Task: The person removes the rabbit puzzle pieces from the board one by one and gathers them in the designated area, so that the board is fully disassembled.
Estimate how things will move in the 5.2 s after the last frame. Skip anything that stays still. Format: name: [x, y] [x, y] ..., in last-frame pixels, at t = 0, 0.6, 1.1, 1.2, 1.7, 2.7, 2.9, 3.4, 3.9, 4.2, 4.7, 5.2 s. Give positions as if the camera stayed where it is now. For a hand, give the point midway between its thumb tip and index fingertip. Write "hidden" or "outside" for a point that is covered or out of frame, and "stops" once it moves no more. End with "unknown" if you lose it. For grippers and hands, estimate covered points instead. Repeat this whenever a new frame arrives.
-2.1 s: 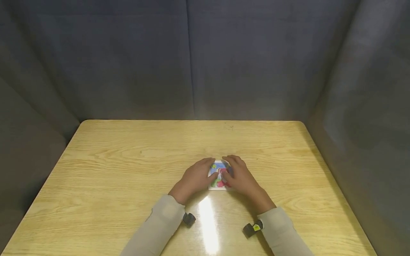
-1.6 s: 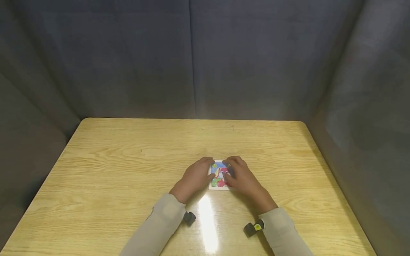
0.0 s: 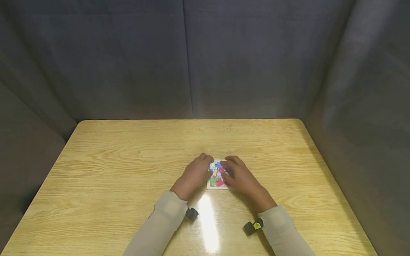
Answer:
blue puzzle piece with green patch: [213, 166] [213, 166] [213, 166] [213, 166] [212, 165] [190, 164] [182, 164] [163, 162] [155, 162] stops
left hand: [213, 164] [212, 163] [212, 163] [212, 163] [212, 163] [190, 161] [182, 162] [165, 160] [157, 160] [156, 160] [155, 160] [161, 156]

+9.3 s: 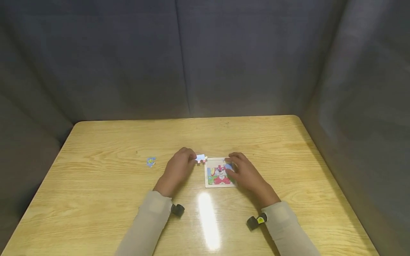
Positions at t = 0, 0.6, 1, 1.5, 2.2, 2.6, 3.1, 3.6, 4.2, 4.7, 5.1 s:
blue puzzle piece with pink edge: [201, 159] [178, 156] [176, 157] stops
left hand: [197, 158] [176, 156] [173, 157] [173, 157] [173, 156] [183, 153] [210, 157] [223, 163] [223, 164] [223, 165] [223, 161]

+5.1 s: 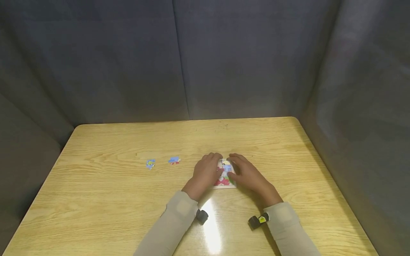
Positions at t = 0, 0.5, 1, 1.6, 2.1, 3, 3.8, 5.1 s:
blue puzzle piece with pale yellow corner: [227, 166] [227, 165] [227, 166] [220, 162] [197, 157] stops
left hand: [222, 162] [223, 162] [224, 162] [216, 159] [196, 154] [196, 157] [195, 156] [218, 170]

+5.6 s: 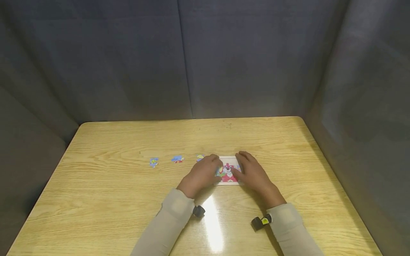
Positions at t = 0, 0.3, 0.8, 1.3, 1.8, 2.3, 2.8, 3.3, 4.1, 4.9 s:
blue puzzle piece with yellow rabbit ear: [220, 170] [220, 170] [220, 170] [220, 169] [220, 169] [219, 168] [203, 172] [174, 178] [153, 183] [153, 183]
left hand: [221, 170] [221, 170] [221, 170] [221, 167] [220, 167] [219, 166] [203, 170] [177, 175] [158, 180] [158, 181]

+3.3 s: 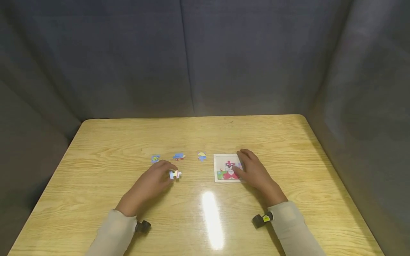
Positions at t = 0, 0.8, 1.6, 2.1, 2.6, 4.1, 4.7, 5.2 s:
blue puzzle piece with yellow rabbit ear: [175, 175] [154, 180] stops
left hand: [177, 173] [159, 177] [159, 178] [161, 172] [189, 162] [231, 165] stops

